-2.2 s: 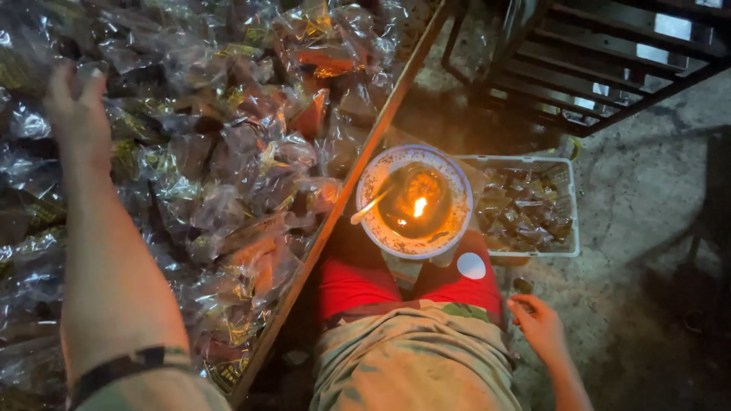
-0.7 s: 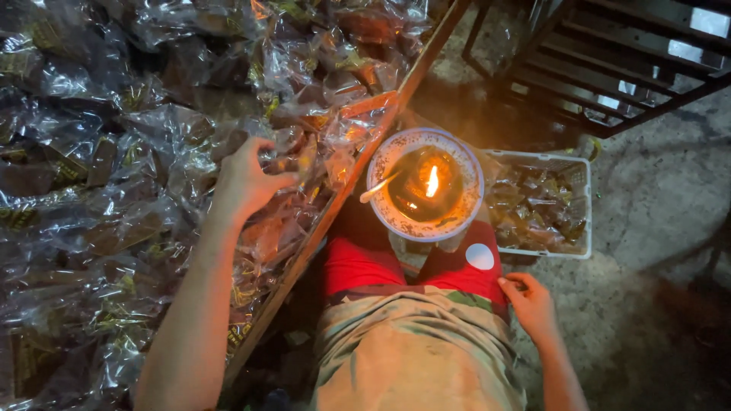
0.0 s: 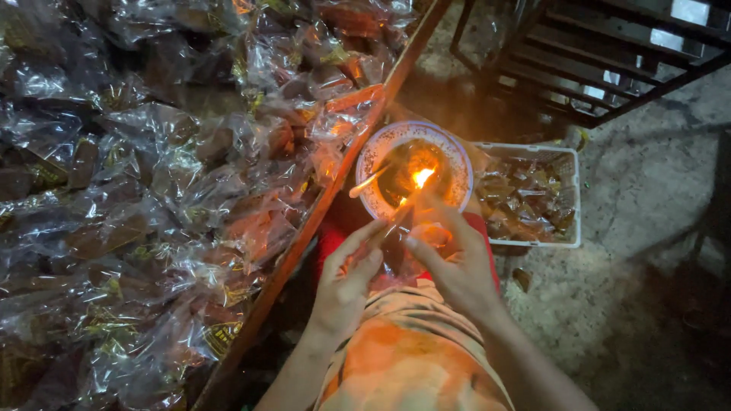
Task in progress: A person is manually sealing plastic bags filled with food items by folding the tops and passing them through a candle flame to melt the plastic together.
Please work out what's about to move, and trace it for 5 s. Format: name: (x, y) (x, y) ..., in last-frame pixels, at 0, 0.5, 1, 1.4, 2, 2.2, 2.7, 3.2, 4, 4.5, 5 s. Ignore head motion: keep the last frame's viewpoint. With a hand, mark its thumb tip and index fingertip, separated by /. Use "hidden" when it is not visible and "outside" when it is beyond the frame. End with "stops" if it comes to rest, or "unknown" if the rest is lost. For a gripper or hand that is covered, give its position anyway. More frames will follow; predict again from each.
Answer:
clear bag of brown food: (400, 237) (394, 238) (406, 257) (394, 256) (375, 253) (378, 258) (386, 261) (405, 302) (436, 286) (430, 265) (420, 259)
left hand: (378, 250)/(385, 221) (372, 254)/(368, 250) (385, 259)/(381, 234) (404, 269)/(398, 241) (380, 264)/(378, 246) (392, 277)/(386, 248) (405, 289)/(394, 261) (343, 258)/(363, 238) (430, 274)/(432, 284) (413, 268)/(414, 263) (392, 253)/(406, 249)
right hand: (410, 244)/(427, 199) (437, 259)/(441, 257) (432, 242)/(421, 256) (408, 247)/(410, 241) (394, 285)/(402, 257) (403, 271)/(402, 270) (413, 260)/(410, 261) (420, 304)/(417, 311) (425, 281)/(438, 284) (456, 269)/(461, 259) (442, 256)/(444, 254)

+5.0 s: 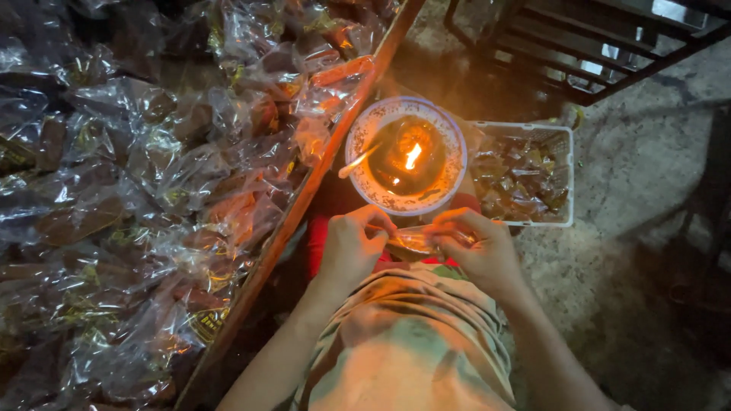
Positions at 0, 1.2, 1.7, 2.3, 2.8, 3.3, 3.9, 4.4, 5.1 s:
clear bag of brown food: (412, 243) (415, 227) (521, 204) hidden hidden hidden hidden hidden hidden
clear bag of brown food: hidden hidden hidden (382, 244) (416, 250) (429, 237) (414, 243) (424, 242) (416, 225)
left hand: (383, 237)/(397, 233) (435, 252)/(426, 223) (342, 162)/(293, 154) (367, 215)/(365, 213) (414, 241)/(406, 238) (411, 244)/(406, 238) (405, 234)/(402, 232) (426, 244)/(420, 224) (424, 222)/(428, 234)
right hand: (434, 239)/(436, 238) (427, 208)/(435, 231) (538, 216)/(509, 221) (397, 263)/(406, 220) (440, 244)/(457, 206) (455, 238)/(469, 226) (436, 232)/(446, 236) (434, 230)/(449, 230) (495, 195)/(519, 180)

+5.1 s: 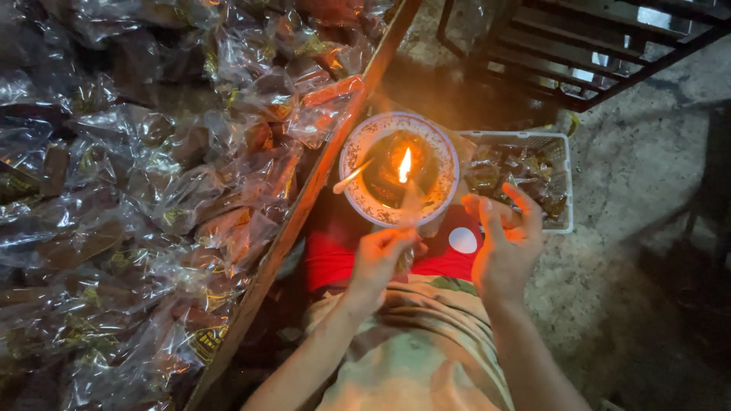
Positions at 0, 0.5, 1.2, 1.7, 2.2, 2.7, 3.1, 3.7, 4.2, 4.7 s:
clear bag of brown food: (407, 234) (400, 215) (428, 273) hidden hidden hidden hidden hidden hidden hidden
clear bag of brown food: hidden hidden hidden (273, 169) (363, 226) (424, 304) (440, 359) (421, 264) (416, 260) (393, 242)
left hand: (414, 231)/(419, 243) (416, 204)/(415, 220) (421, 280)/(440, 237) (278, 173)/(267, 161) (351, 214)/(349, 197) (418, 305)/(419, 296) (359, 224)/(367, 205) (405, 270)/(406, 275) (390, 257)/(397, 243) (424, 246)/(415, 231)
right hand: (482, 203)/(505, 187) (464, 218)/(472, 208) (422, 252)/(427, 254) (493, 229)/(477, 232) (390, 255)/(407, 220) (424, 250)/(425, 239) (454, 325)/(459, 323) (437, 273)/(439, 242) (428, 261)/(421, 238) (421, 246)/(421, 235)

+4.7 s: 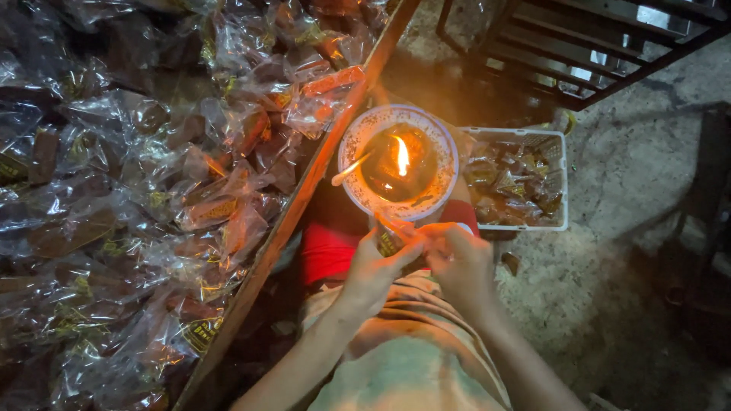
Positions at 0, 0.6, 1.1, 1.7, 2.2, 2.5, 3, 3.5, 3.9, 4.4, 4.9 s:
clear bag of brown food: (395, 236) (408, 242) (405, 253) (399, 214) (401, 210) (416, 231) (441, 276) hidden hidden hidden hidden
clear bag of brown food: (327, 92) (327, 92) (327, 92) (327, 92) (327, 92) (327, 92) (327, 92) (308, 104) (407, 278) (418, 252) (408, 250)
left hand: (427, 240)/(417, 226) (408, 231)/(406, 233) (383, 238)/(389, 230) (405, 221)/(399, 239) (410, 202)/(404, 220) (429, 238)/(422, 239) (437, 283)/(448, 233) (287, 106)/(283, 105) (413, 280)/(418, 249) (407, 245)/(405, 243) (378, 241)/(392, 238)
right hand: (423, 241)/(423, 229) (430, 241)/(429, 231) (432, 246)/(431, 241) (494, 213)/(487, 208) (458, 220)/(458, 213) (423, 214)/(426, 230) (437, 252)/(437, 258) (487, 227)/(506, 217) (421, 286)/(442, 302) (438, 259)/(441, 264) (430, 254)/(427, 249)

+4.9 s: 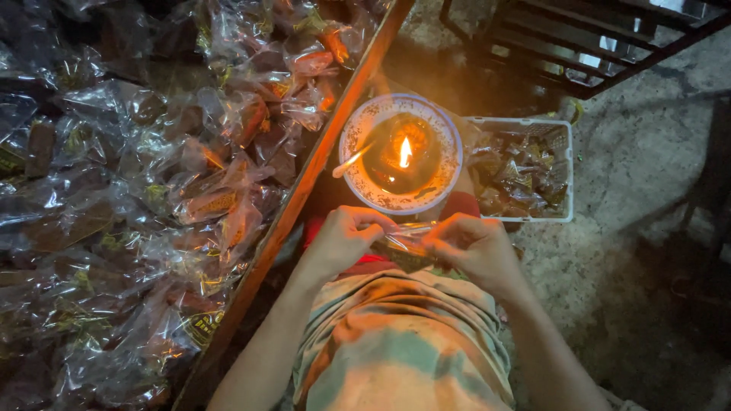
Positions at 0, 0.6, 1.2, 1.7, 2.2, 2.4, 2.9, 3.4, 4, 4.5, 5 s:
clear bag of brown food: (409, 243) (401, 203) (410, 225) (422, 228) (512, 193) hidden hidden hidden hidden hidden hidden
clear bag of brown food: hidden hidden hidden hidden (253, 87) (247, 76) (411, 232) (429, 265) (436, 243) (449, 237) (419, 241)
left hand: (378, 234)/(392, 231) (408, 206)/(403, 231) (420, 212)/(414, 234) (436, 250)/(424, 213) (304, 125)/(265, 95) (257, 81)/(248, 83) (427, 229)/(410, 196) (428, 245)/(429, 253) (414, 252)/(415, 242) (424, 254)/(419, 239) (403, 227)/(396, 229)
right hand: (430, 247)/(428, 242) (492, 208)/(486, 199) (423, 204)/(421, 201) (428, 237)/(439, 243) (491, 216)/(518, 209) (474, 221)/(491, 214) (404, 247)/(410, 221) (437, 241)/(440, 221) (458, 251)/(472, 238) (477, 220)/(489, 211) (440, 236)/(451, 248)

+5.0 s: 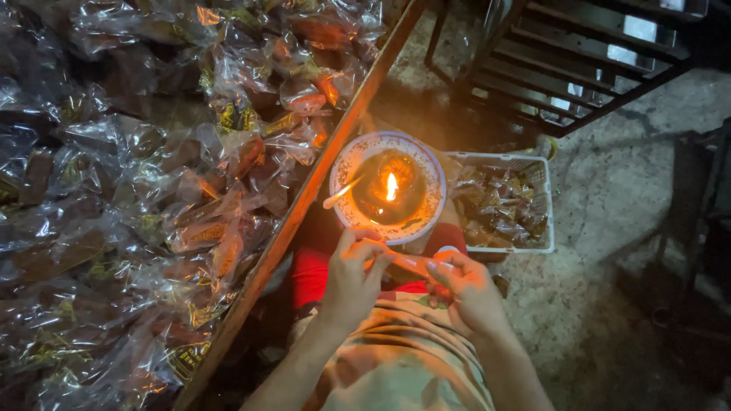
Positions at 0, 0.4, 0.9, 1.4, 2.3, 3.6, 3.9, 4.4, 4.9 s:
clear bag of brown food: (407, 266) (414, 270) (389, 226) (401, 257) hidden hidden hidden hidden hidden
clear bag of brown food: hidden hidden hidden hidden (264, 182) (406, 268) (416, 272) (413, 260) (402, 249)
left hand: (392, 252)/(385, 254) (413, 277)/(408, 254) (395, 219)/(404, 237) (410, 277)/(410, 242) (245, 172)/(257, 165) (394, 275)/(392, 255) (375, 266)/(390, 266) (382, 253)/(394, 251) (380, 248)/(392, 250)
right hand: (427, 262)/(438, 273) (419, 269)/(441, 278) (462, 247)/(477, 264) (422, 256)/(423, 266) (444, 257)/(452, 240) (425, 270)/(448, 270) (412, 275)/(437, 225) (439, 255)/(448, 243) (429, 250)/(432, 239)

